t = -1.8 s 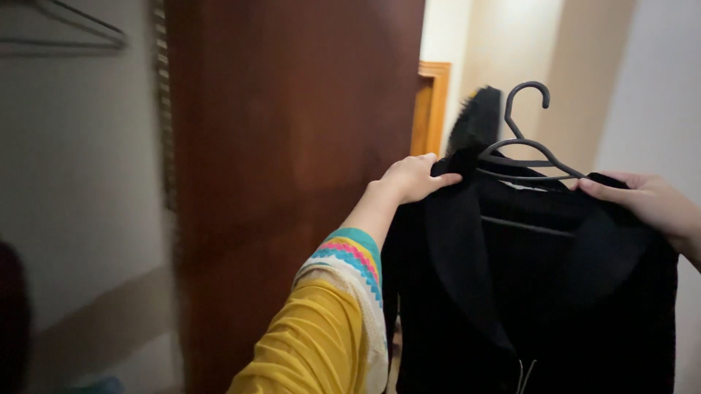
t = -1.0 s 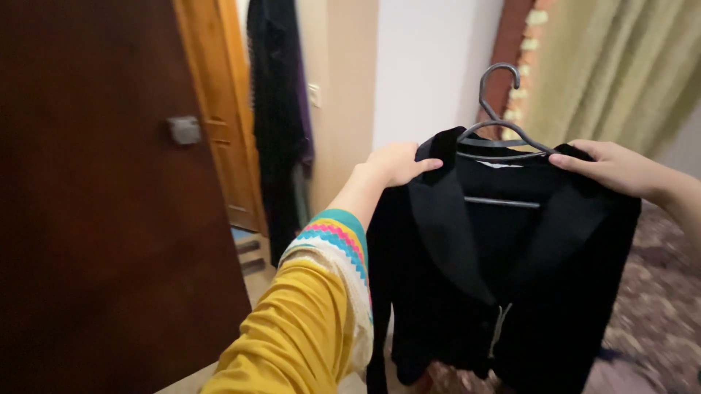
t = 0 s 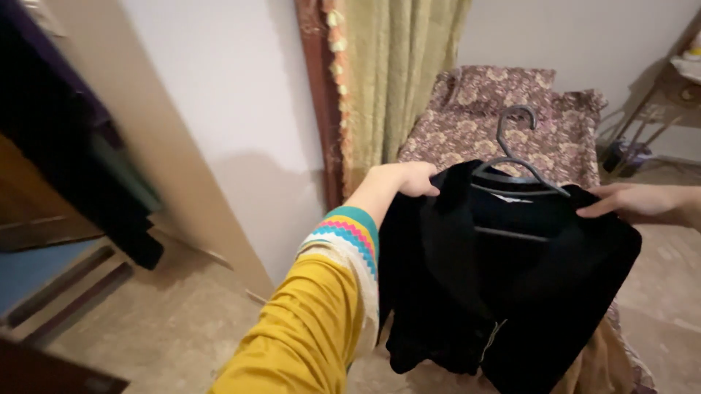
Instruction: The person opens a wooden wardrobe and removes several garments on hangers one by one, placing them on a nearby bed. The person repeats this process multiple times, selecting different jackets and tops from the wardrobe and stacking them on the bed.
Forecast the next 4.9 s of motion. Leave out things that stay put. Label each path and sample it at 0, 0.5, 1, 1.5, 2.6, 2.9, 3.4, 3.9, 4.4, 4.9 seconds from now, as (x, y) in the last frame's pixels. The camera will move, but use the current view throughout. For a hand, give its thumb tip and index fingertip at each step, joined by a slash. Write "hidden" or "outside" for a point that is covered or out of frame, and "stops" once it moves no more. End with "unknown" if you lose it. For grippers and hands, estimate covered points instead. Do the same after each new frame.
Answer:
black jacket on a hanger: (495, 282) (522, 291) (457, 300) (457, 300) (457, 300) (457, 300) hidden hidden hidden hidden
left hand: (438, 195)/(435, 186) (483, 206)/(485, 195) (450, 226)/(463, 187) (418, 227)/(433, 194) (429, 162)/(425, 128) (397, 154)/(393, 116) (256, 171)/(240, 126) outside unknown
right hand: (576, 214)/(574, 207) (616, 255)/(625, 251) (545, 241)/(574, 192) (503, 217)/(503, 171) (473, 161)/(468, 115) (433, 154)/(426, 103) (301, 184)/(280, 133) (38, 219)/outside unknown

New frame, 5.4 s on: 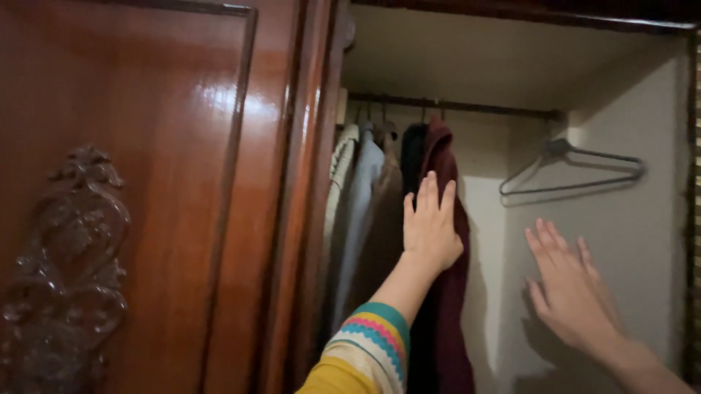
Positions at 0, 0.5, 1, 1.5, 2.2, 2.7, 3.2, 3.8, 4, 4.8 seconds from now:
maroon blazer with a badge on a hanger: (451, 301) (451, 301) (481, 210) (496, 210) (495, 217) (494, 221) (485, 218) (495, 224) (500, 223) (503, 217)
maroon sleeveless top on a white hanger: hidden hidden hidden hidden (461, 200) (444, 211) (438, 212) (442, 215) stops
left hand: (450, 232)/(448, 180) (456, 175)/(450, 150) (468, 173)/(464, 164) (484, 161)/(465, 129) (471, 143)/(450, 141) (447, 170)/(448, 153) (442, 176)/(446, 155) stops
right hand: (530, 281)/(532, 230) (468, 158)/(484, 130) (475, 151)/(461, 111) (495, 148)/(491, 147) (505, 158)/(510, 159) (511, 160)/(521, 168) (505, 155)/(509, 170) (513, 161)/(521, 174) (512, 154)/(528, 163) (516, 145)/(531, 155)

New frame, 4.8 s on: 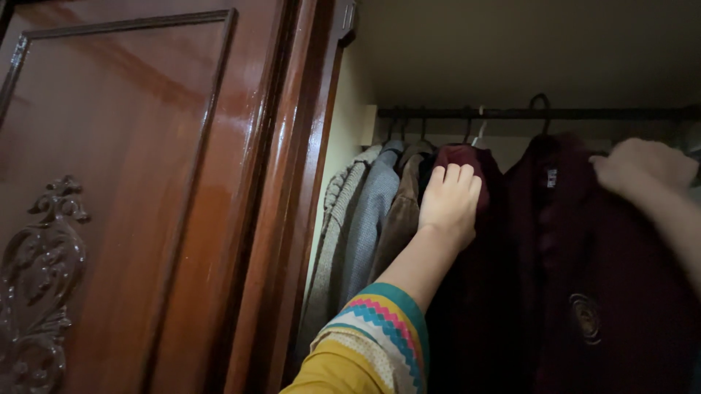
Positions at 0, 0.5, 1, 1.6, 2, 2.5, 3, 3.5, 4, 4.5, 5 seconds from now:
maroon blazer with a badge on a hanger: (586, 274) (596, 288) (591, 284) (574, 270) (585, 266) (593, 246) (626, 286) (682, 339) outside outside hidden
maroon sleeveless top on a white hanger: (471, 274) (481, 276) (482, 270) (480, 256) (490, 250) (490, 246) (500, 266) (473, 228) (451, 391) stops
left hand: (465, 215)/(467, 188) (469, 222)/(471, 191) (475, 217)/(472, 181) (474, 207)/(470, 178) (474, 207)/(471, 178) (475, 207)/(474, 180) (485, 215)/(483, 187) (542, 237)/(530, 198) (676, 295)/(631, 210) outside unknown
right hand: (598, 162)/(629, 177) (631, 187)/(657, 193) (601, 182)/(613, 148) (572, 155)/(593, 119) (589, 116)/(604, 122) (604, 89)/(618, 87) (636, 117)/(642, 106) (680, 127)/(682, 109) outside outside unknown

